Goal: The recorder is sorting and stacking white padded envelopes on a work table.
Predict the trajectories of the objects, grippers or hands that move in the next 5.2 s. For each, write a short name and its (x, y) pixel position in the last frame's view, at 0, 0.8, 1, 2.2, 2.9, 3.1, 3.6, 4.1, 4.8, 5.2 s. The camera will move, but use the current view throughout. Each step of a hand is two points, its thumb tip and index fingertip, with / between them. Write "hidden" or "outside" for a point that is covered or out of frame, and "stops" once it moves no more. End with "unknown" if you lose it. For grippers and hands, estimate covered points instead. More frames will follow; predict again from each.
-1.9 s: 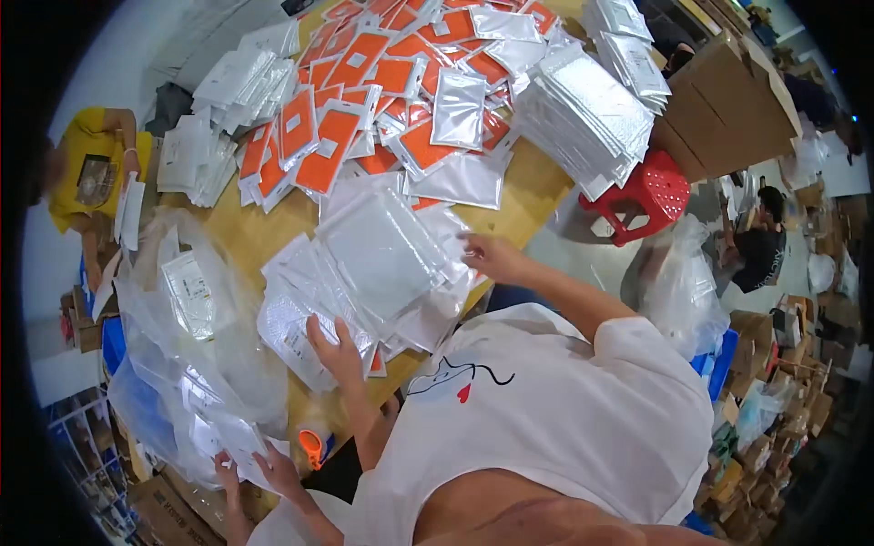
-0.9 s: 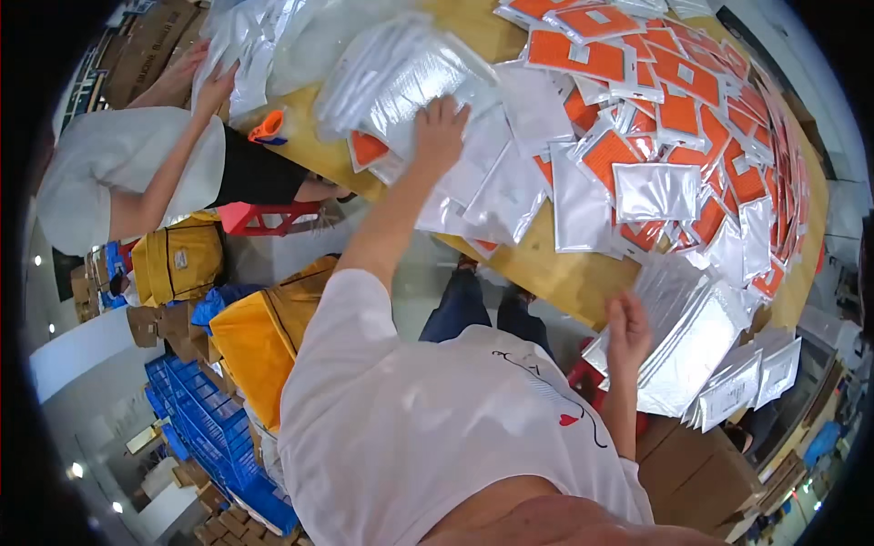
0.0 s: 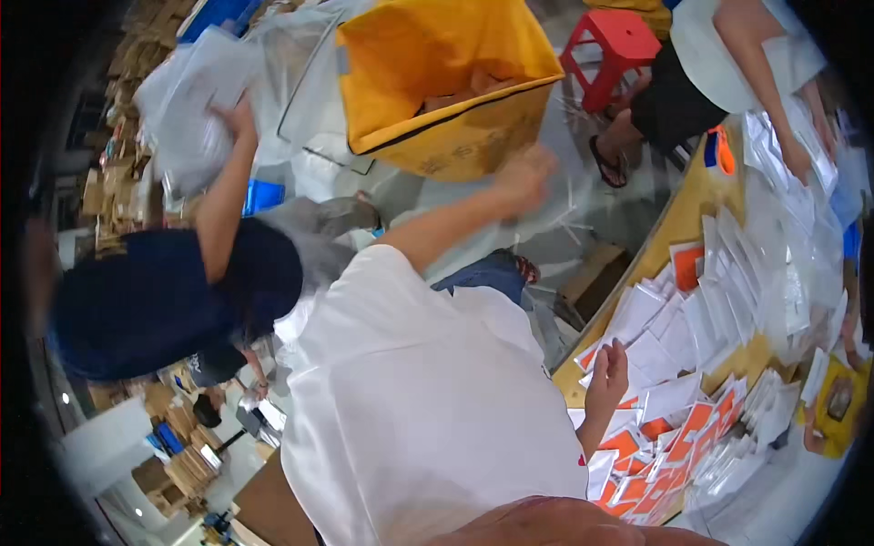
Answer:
pile of white padded envelopes: (724, 293) (724, 293) (724, 293) (724, 293) (724, 293) (724, 293) (724, 293) (700, 306) (690, 278) (690, 278)
yellow fabric bin: (444, 85) (449, 93) (451, 99) (466, 115) (483, 126) (792, 183) stops
white padded envelope: hidden hidden hidden hidden hidden hidden hidden (737, 267) (719, 250) (703, 236)
left hand: (544, 186)/(557, 160) (449, 142)/(442, 127) (448, 146)/(439, 131) (445, 155)/(436, 129) (442, 150)/(442, 132) (502, 178)/(507, 170) (645, 306)/(653, 296) (710, 231)/(718, 227) (720, 235)/(726, 221) (703, 222)/(708, 207)
right hand: (602, 357)/(611, 342) (532, 370)/(548, 355) (533, 367)/(549, 353) unknown

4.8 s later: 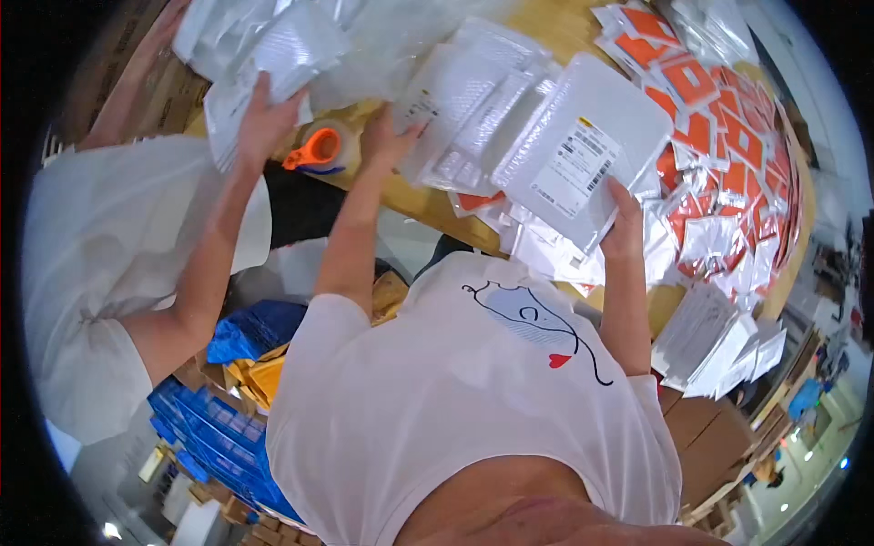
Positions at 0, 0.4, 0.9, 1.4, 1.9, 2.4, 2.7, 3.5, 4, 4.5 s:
bunch of white padded envelopes: (584, 150) (601, 157) (595, 159) (553, 172) (571, 165) (580, 174) (595, 172) (599, 184) (588, 201) (593, 201)
white padded envelope: (440, 109) (429, 114) (457, 120) (534, 160) hidden hidden hidden hidden hidden hidden
white padded envelope: hidden hidden hidden (464, 90) (464, 90) (472, 96) (473, 91) (512, 126) (502, 132) (523, 141)
left hand: (418, 126)/(398, 110) (411, 131)/(389, 113) (408, 137)/(408, 129) (475, 173)/(471, 173) (471, 145)/(456, 138) (422, 116)/(409, 119) (394, 93)/(393, 85) (514, 191)/(509, 204) (454, 183)/(465, 179) (467, 186)/(470, 174)
right hand: (609, 185)/(600, 176) (625, 198)/(617, 189) (608, 195)/(605, 182) (582, 189)/(572, 179) (600, 192)/(596, 186) (610, 198)/(609, 191) (624, 194)/(622, 187) (606, 206)/(604, 193) (608, 224)/(606, 209) (604, 224)/(600, 211)

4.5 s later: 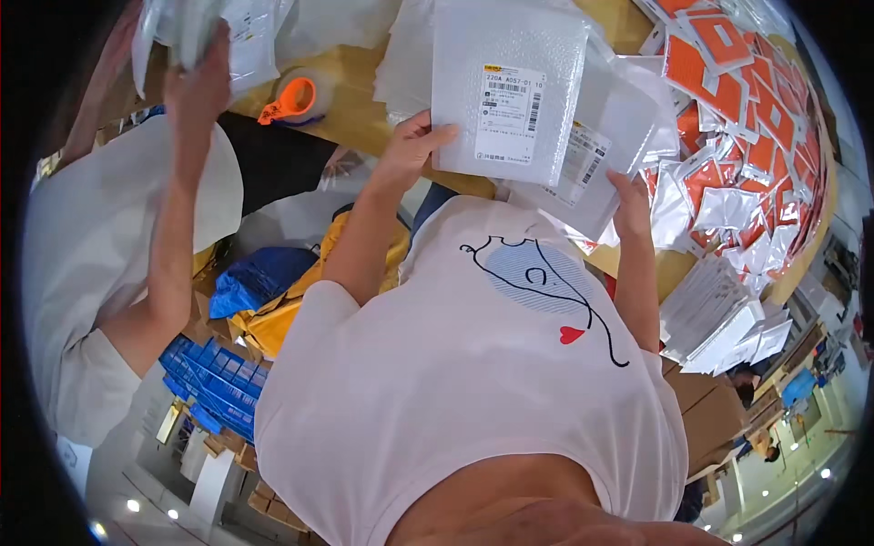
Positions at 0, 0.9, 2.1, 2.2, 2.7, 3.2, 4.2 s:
bunch of white padded envelopes: (601, 150) (595, 146) (591, 152) (593, 151) (600, 152) (580, 154) (583, 148)
white padded envelope: hidden (452, 48) (452, 48) (460, 46) (530, 80) (583, 148) hidden
white padded envelope: hidden hidden hidden hidden hidden (434, 51) (467, 49)
left hand: (451, 134)/(456, 119) (459, 105)/(452, 82) (511, 133)/(497, 106) (476, 92)/(458, 70) (447, 107)/(459, 91) (520, 161)/(523, 154) (425, 96)/(438, 73)

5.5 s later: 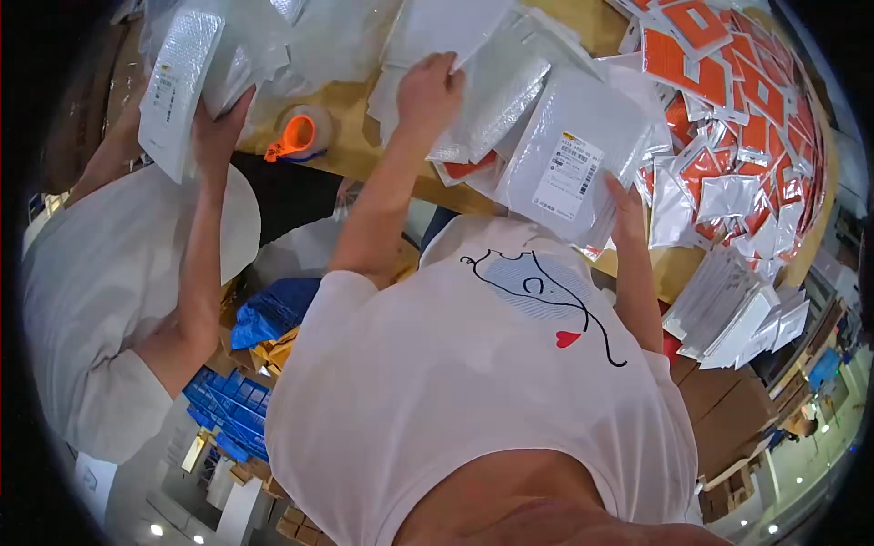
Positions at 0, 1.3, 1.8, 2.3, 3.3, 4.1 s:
bunch of white padded envelopes: (574, 157) (577, 198) (575, 168) (574, 158) (570, 159) (573, 151)
white padded envelope: (451, 25) (563, 132) (573, 147) (576, 151) hidden hidden
left hand: (459, 79)/(453, 62) (491, 118)/(478, 108) (517, 139)/(497, 120) (529, 158)/(511, 145) (522, 49)/(515, 52) (514, 156)/(502, 153)

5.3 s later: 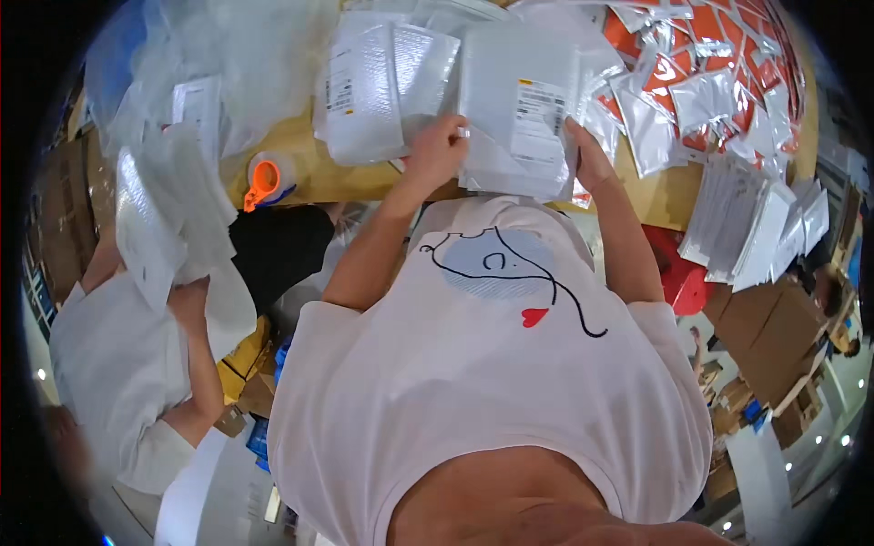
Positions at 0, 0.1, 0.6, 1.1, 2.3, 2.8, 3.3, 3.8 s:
bunch of white padded envelopes: (519, 109) (524, 111) (530, 110) (535, 133) (555, 100) (605, 116) (608, 114) (597, 157)
white padded envelope: (423, 75) (423, 75) (408, 79) (475, 87) hidden hidden hidden hidden
white padded envelope: (358, 89) (358, 89) (358, 89) (358, 89) (264, 39) (297, 50) (304, 60) (479, 126)
left hand: (468, 146)/(470, 130) (463, 143)/(463, 126) (368, 119)/(363, 99) (467, 155)/(472, 142) (290, 129)/(276, 114) (313, 134)/(300, 120) (310, 137)/(296, 125) (422, 171)/(421, 156)
right hand: (569, 125)/(557, 125) (560, 131)/(555, 126) (565, 128)/(560, 124) (562, 130)/(557, 126) (598, 130)/(588, 120) (634, 145)/(628, 137) (639, 146)/(640, 141) (567, 52)/(575, 22)

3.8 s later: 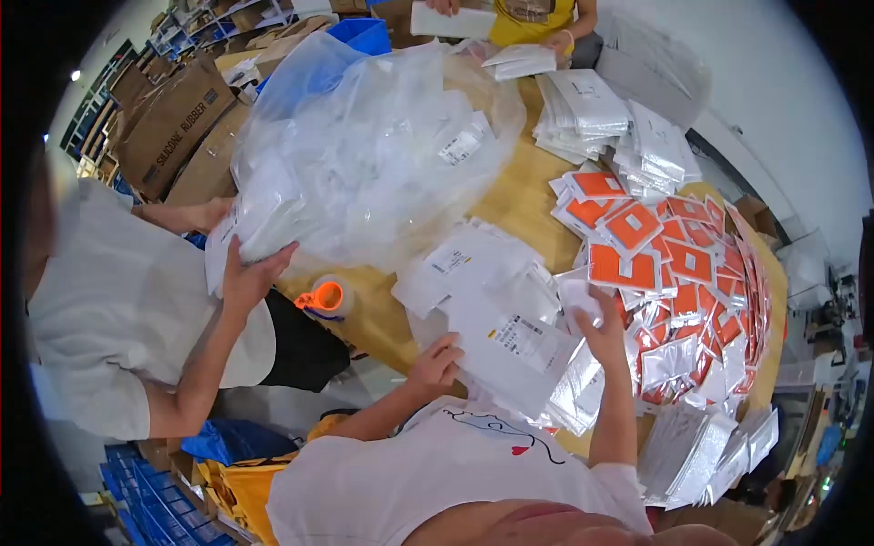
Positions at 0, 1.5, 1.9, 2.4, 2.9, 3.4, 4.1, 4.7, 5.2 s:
bunch of white padded envelopes: (574, 389) (605, 365) (604, 375) (593, 370) stops
thick stack of white padded envelopes: (246, 232) (246, 232) (246, 232) (601, 288) (612, 357) (603, 376) (622, 404) (623, 417) (627, 415)
left hand: (453, 363)/(460, 353) (473, 263)/(472, 255) (480, 275)/(479, 268) (505, 280)/(518, 285) (560, 385)/(562, 363) (567, 383)/(562, 353) (598, 419)/(589, 389) (540, 340)/(540, 322) (446, 237)/(449, 222)
right hand: (578, 316)/(590, 296) (637, 394)/(636, 389) (620, 400)/(617, 398) (658, 326)/(642, 315) (621, 398)/(637, 377) (610, 407)/(620, 398) (628, 431)/(626, 425) (657, 423)/(673, 424) (530, 360)/(534, 346)

